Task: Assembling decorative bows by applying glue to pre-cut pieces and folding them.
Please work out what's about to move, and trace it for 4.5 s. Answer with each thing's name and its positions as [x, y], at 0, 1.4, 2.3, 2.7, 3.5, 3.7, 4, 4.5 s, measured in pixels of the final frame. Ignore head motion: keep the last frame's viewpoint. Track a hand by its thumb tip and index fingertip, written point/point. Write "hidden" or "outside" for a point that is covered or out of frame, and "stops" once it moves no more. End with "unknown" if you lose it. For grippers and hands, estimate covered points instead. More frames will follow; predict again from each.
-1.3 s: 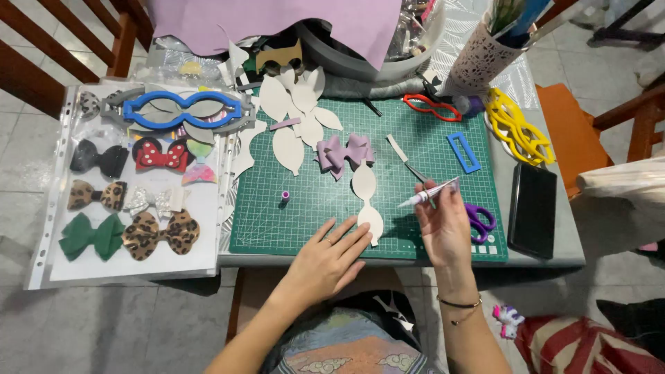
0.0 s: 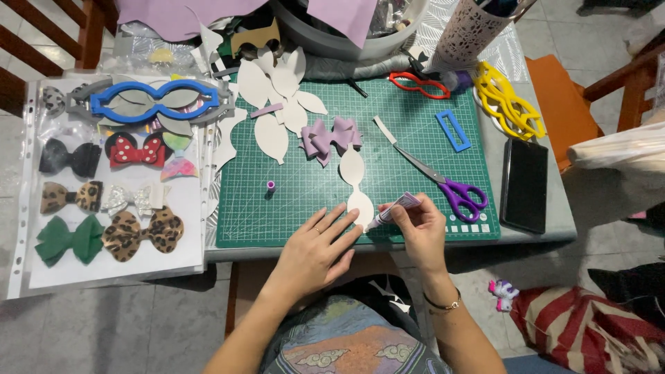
purple and white glue tube: [395, 209] [410, 191] [415, 159] stops
left hand: [355, 251]/[365, 226] [353, 215]/[356, 211] [358, 243]/[358, 217] [364, 243]/[361, 214] [369, 245]/[363, 211] [373, 245]/[368, 208] [374, 247]/[368, 208] [370, 244]/[362, 198]
right hand: [392, 205]/[396, 210] [405, 187]/[407, 170] [377, 211]/[380, 209] [376, 206]/[379, 206] [372, 207]/[381, 207] [372, 208]/[382, 208] [373, 205]/[382, 201] [379, 210]/[375, 204]

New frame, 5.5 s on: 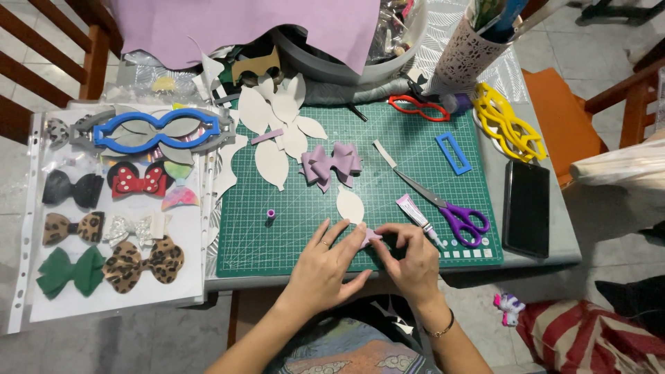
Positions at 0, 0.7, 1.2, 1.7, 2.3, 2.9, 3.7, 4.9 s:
left hand: [370, 270]/[366, 228] [370, 270]/[366, 228] [370, 271]/[366, 228] [370, 270]/[366, 228] [373, 273]/[370, 230] [379, 274]/[362, 226] [384, 288]/[378, 235] [375, 269]/[360, 218]
right hand: [374, 239]/[398, 244] [401, 257]/[394, 272] [395, 250]/[396, 268] stops

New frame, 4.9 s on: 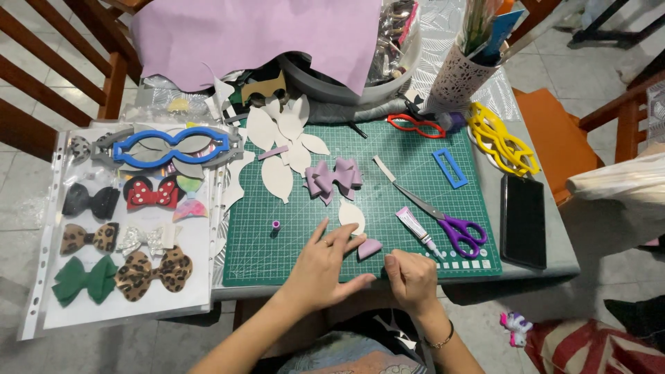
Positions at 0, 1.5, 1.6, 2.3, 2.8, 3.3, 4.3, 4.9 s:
left hand: [375, 278]/[360, 229] [377, 276]/[362, 232] [383, 289]/[372, 237] [374, 275]/[362, 224] [383, 290]/[377, 242] [371, 280]/[363, 227] [365, 277]/[363, 243] [366, 269]/[358, 247]
right hand: [390, 257]/[400, 276] [389, 256]/[399, 275] [389, 256]/[398, 274] [389, 257]/[398, 275] [390, 256]/[399, 274] [388, 256]/[397, 275] [374, 256]/[374, 246] [368, 259]/[367, 253]

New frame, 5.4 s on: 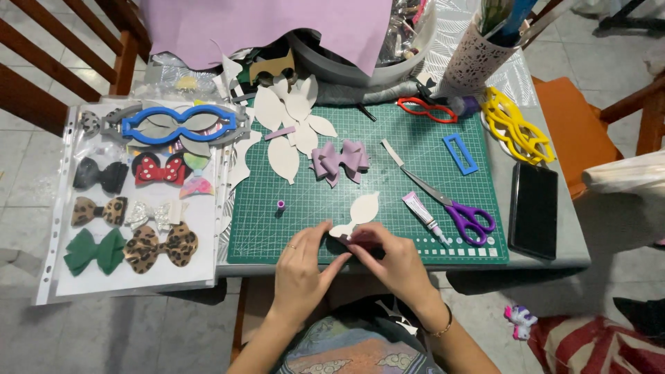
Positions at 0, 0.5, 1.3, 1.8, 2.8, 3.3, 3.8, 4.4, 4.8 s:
purple and white glue tube: [423, 214] [423, 214] [423, 214] [423, 214] [418, 209] [377, 180] [323, 199] [317, 203] [318, 202]
white and lilac double-leaf bow cutout: [353, 220] [347, 225] [348, 221] [350, 223] [347, 223] [347, 223] [327, 225] stops
left hand: [348, 254]/[329, 223] [339, 253]/[310, 217] [325, 247]/[301, 221] [322, 242]/[310, 224] [306, 274]/[294, 277] [343, 280]/[314, 237] stops
right hand: [351, 250]/[352, 235] [364, 219]/[359, 203] [361, 237]/[355, 225] [361, 238]/[362, 230] [418, 216]/[426, 209] [388, 172]/[380, 173] [329, 195]/[329, 198] [319, 199]/[320, 201] [318, 199]/[320, 201]

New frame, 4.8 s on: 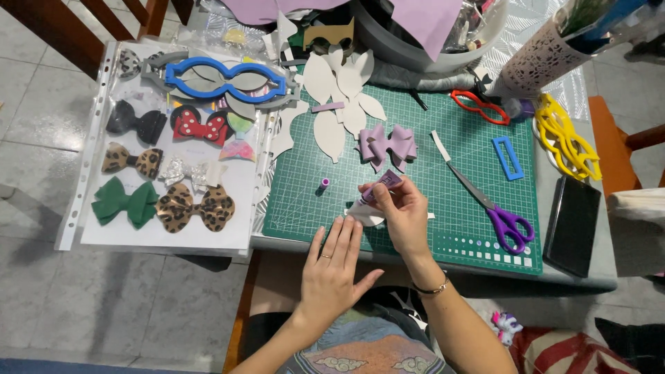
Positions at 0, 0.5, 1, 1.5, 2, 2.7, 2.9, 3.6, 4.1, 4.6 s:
purple and white glue tube: [378, 189] [378, 189] [382, 189] [451, 195] [465, 201] stops
white and lilac double-leaf bow cutout: [372, 215] [372, 215] [374, 215] [394, 211] [398, 208] [399, 207] [401, 207] stops
left hand: [385, 269]/[360, 223] [385, 269]/[360, 223] [385, 267]/[360, 223] [362, 251]/[350, 217] [374, 245]/[360, 217] [392, 230]/[383, 202] [395, 218]/[397, 198] [401, 215]/[404, 204] [396, 219]/[404, 206] [396, 219]/[404, 204]
right hand: [377, 185]/[374, 188] [378, 186]/[374, 188] [381, 188]/[380, 190] [450, 198]/[452, 190] [412, 222]/[405, 206] [423, 222]/[397, 207] [420, 219]/[401, 212] [426, 220]/[416, 217] [426, 214]/[417, 212] [425, 215]/[412, 211]

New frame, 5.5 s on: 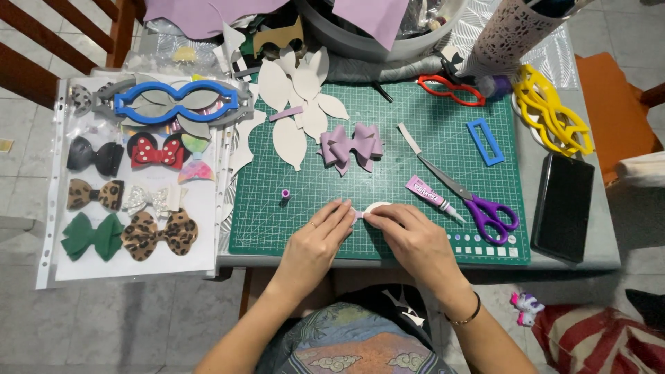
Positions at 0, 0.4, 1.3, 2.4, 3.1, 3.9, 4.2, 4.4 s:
purple and white glue tube: [432, 197] [432, 197] [432, 197] [432, 197] [423, 190] [447, 198] [440, 200] [438, 200]
white and lilac double-leaf bow cutout: [363, 213] [363, 213] [364, 213] [364, 212] [381, 214] stops
left hand: [353, 227]/[356, 212] [352, 227]/[357, 213] [353, 228]/[358, 213] [359, 247]/[361, 215] [356, 248]/[362, 213] [359, 256]/[364, 217] stops
right hand: [382, 221]/[371, 220] [383, 222]/[370, 220] [381, 221]/[368, 214] [386, 221]/[373, 218] [427, 207]/[429, 193] [457, 191]/[459, 191] [447, 194]/[454, 199] [444, 194]/[451, 200]

